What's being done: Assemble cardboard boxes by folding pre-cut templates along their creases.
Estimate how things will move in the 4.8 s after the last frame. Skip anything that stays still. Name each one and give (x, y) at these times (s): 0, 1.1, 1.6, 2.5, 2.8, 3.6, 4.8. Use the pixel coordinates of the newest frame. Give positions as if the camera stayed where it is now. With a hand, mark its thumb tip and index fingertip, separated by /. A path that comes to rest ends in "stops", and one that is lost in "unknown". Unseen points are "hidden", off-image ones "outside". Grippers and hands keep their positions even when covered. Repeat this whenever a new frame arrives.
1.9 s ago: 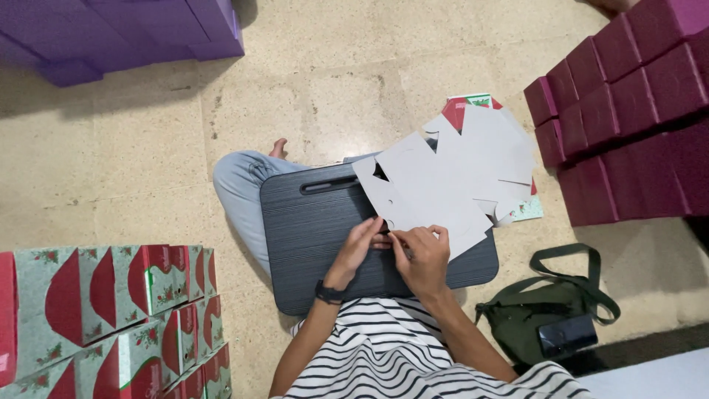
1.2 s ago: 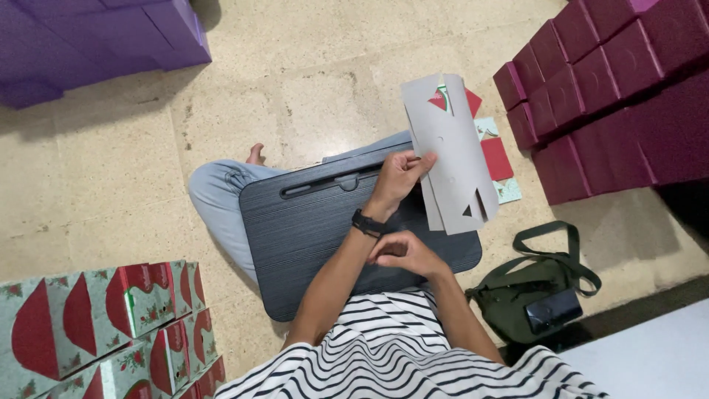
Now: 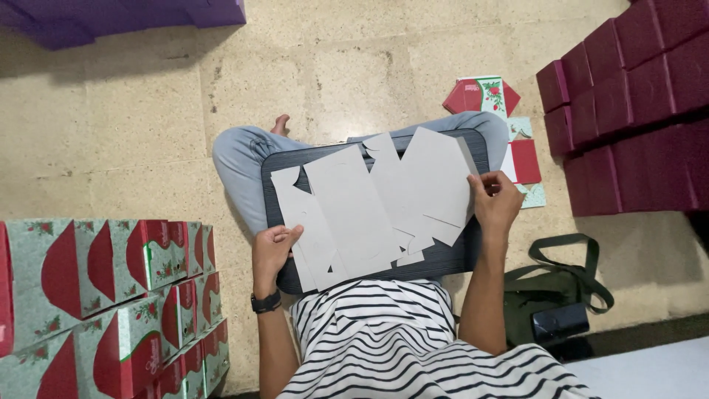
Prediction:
die-cut Christmas cardboard box template: (349, 219) (377, 241) (384, 245) (360, 218) (364, 213) (331, 201) (302, 224)
die-cut Christmas cardboard box template: (390, 202) (431, 190) (441, 180) (502, 143) (519, 138) (508, 147) (500, 150)
left hand: (300, 231)/(294, 236) (306, 225)/(305, 225) (315, 223)/(313, 220) (284, 233)/(285, 232) (287, 233)/(287, 232) (262, 236)/(262, 233) (374, 239)/(367, 199)
right hand: (470, 178)/(481, 180) (520, 180)/(524, 172) (539, 165)/(553, 169) (568, 185)/(594, 201) (530, 191)/(532, 202) (505, 200)/(512, 205) (435, 193)/(441, 185)

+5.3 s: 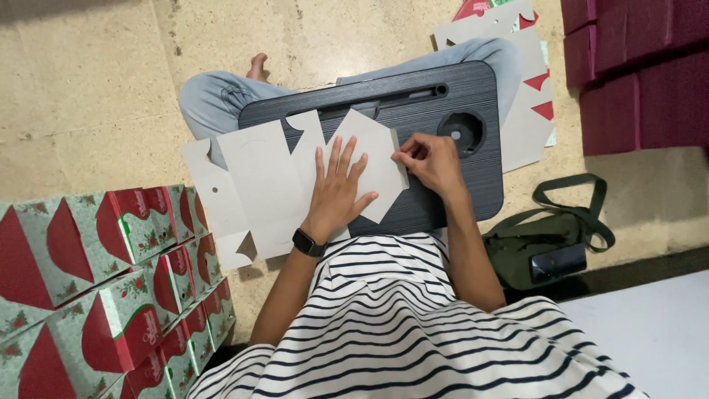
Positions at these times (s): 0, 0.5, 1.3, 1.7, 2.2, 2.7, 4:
left hand: (379, 192)/(368, 156) (373, 159)/(374, 146) (394, 123)/(381, 75) (393, 122)/(381, 79) (395, 122)/(381, 81) (372, 135)/(340, 101) (378, 179)/(371, 144)
right hand: (396, 156)/(401, 151) (390, 170)/(387, 162) (387, 128)/(405, 143) (386, 135)/(407, 147) (400, 176)/(392, 152) (399, 176)/(385, 150) (402, 178)/(386, 152)

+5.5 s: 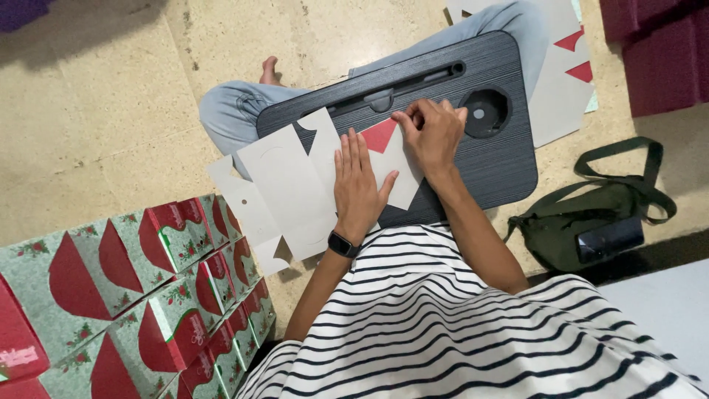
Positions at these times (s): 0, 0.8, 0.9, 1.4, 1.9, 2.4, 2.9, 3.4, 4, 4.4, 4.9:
die-cut Christmas cardboard box template: (312, 184) (315, 184) (315, 184) (315, 182) (315, 183) (315, 181) (314, 185) (328, 181) (337, 184) (337, 182) (336, 166)
left hand: (399, 172)/(362, 136) (415, 218)/(381, 146) (415, 218)/(382, 146) (410, 200)/(380, 145) (398, 177)/(380, 146) (381, 186)/(380, 147) (372, 193)/(372, 160) (343, 170)/(328, 135) (352, 157)/(356, 149) (383, 191)/(365, 159) (349, 162)/(366, 139)
right hand: (393, 115)/(408, 118) (400, 111)/(410, 115) (399, 113)/(409, 116) (407, 163)/(409, 152) (401, 178)/(413, 160) (417, 174)/(423, 159) (422, 179)/(422, 158) (422, 178)/(427, 173) (423, 181)/(438, 176) (412, 187)/(414, 180) (394, 221)/(387, 182)

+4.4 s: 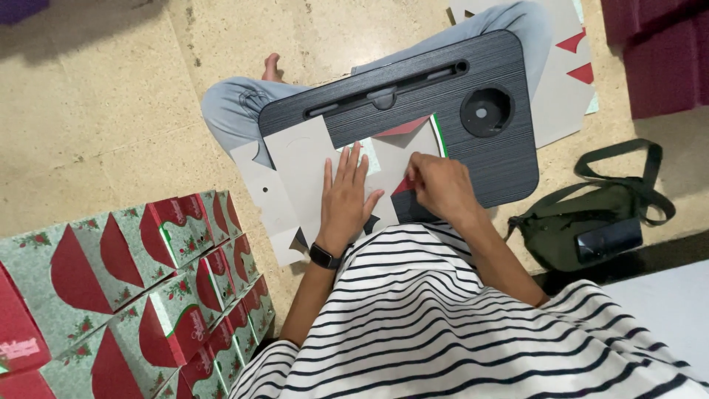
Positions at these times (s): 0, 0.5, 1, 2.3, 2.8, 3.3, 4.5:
die-cut Christmas cardboard box template: (339, 180) (338, 164) (338, 164) (335, 165) (334, 161) (375, 154) (391, 145)
left hand: (385, 189)/(367, 157) (352, 160)/(369, 138) (351, 161)/(368, 138) (350, 181)/(326, 135) (269, 199)/(238, 193) (348, 184)/(324, 163) (319, 182)/(290, 158)
right hand: (414, 186)/(416, 179) (396, 219)/(389, 180) (384, 219)/(385, 199) (374, 180)/(388, 149) (378, 184)/(377, 176) (413, 183)/(408, 179) (402, 178)/(401, 173)

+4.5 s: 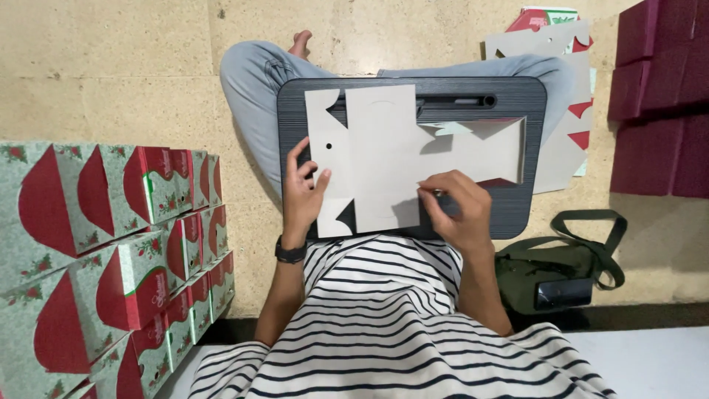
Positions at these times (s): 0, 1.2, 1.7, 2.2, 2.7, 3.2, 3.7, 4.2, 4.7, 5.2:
die-cut Christmas cardboard box template: (410, 155) (455, 165) (457, 165) (460, 163) (459, 165) (464, 169) (454, 162) stops
left hand: (325, 172)/(302, 140) (367, 191)/(351, 148) (365, 189)/(350, 148) (364, 141)/(365, 114) (354, 180)/(374, 157) (376, 174)/(396, 164) (391, 125)/(393, 104) (396, 165)/(403, 138) (391, 175)/(400, 144) (388, 239)/(398, 145)
right hand: (417, 190)/(418, 185) (377, 194)/(395, 179) (390, 200)/(395, 185) (392, 197)/(378, 185) (393, 199)/(381, 185) (391, 198)/(387, 190) (385, 195)/(370, 182) (379, 202)/(375, 192) (368, 170)/(396, 129) (400, 156)/(436, 122)

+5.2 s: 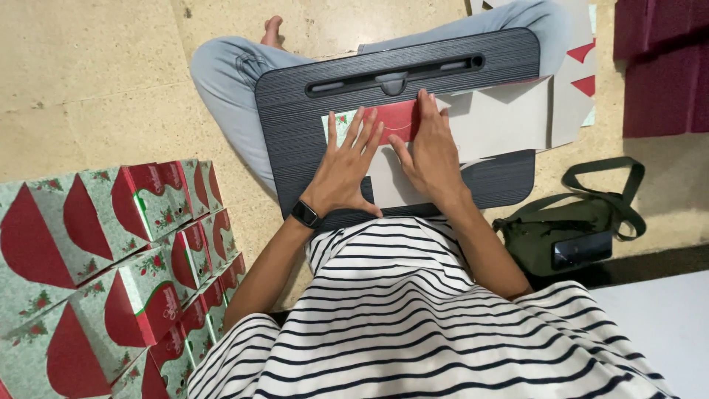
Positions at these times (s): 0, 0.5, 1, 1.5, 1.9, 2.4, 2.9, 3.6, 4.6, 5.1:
die-cut Christmas cardboard box template: (441, 130) (437, 132) (438, 128) (440, 129) (439, 130) (440, 130) (447, 130) (340, 60) (357, 90) (357, 114)
left hand: (388, 222)/(385, 123) (387, 175)/(389, 144) (383, 152)/(389, 129) (389, 155)/(388, 130) (386, 152)/(389, 130) (387, 156)/(387, 127) (419, 151)/(404, 101) (288, 129)/(300, 126) (356, 143)/(350, 130) (304, 166)/(304, 164)
right hand: (387, 136)/(421, 92) (396, 119)/(399, 98) (384, 203)/(392, 167) (375, 230)/(383, 188) (388, 212)/(397, 183) (417, 213)/(429, 187) (438, 210)/(447, 214) (438, 197)/(443, 194) (437, 170)/(436, 165) (444, 153)/(445, 152)

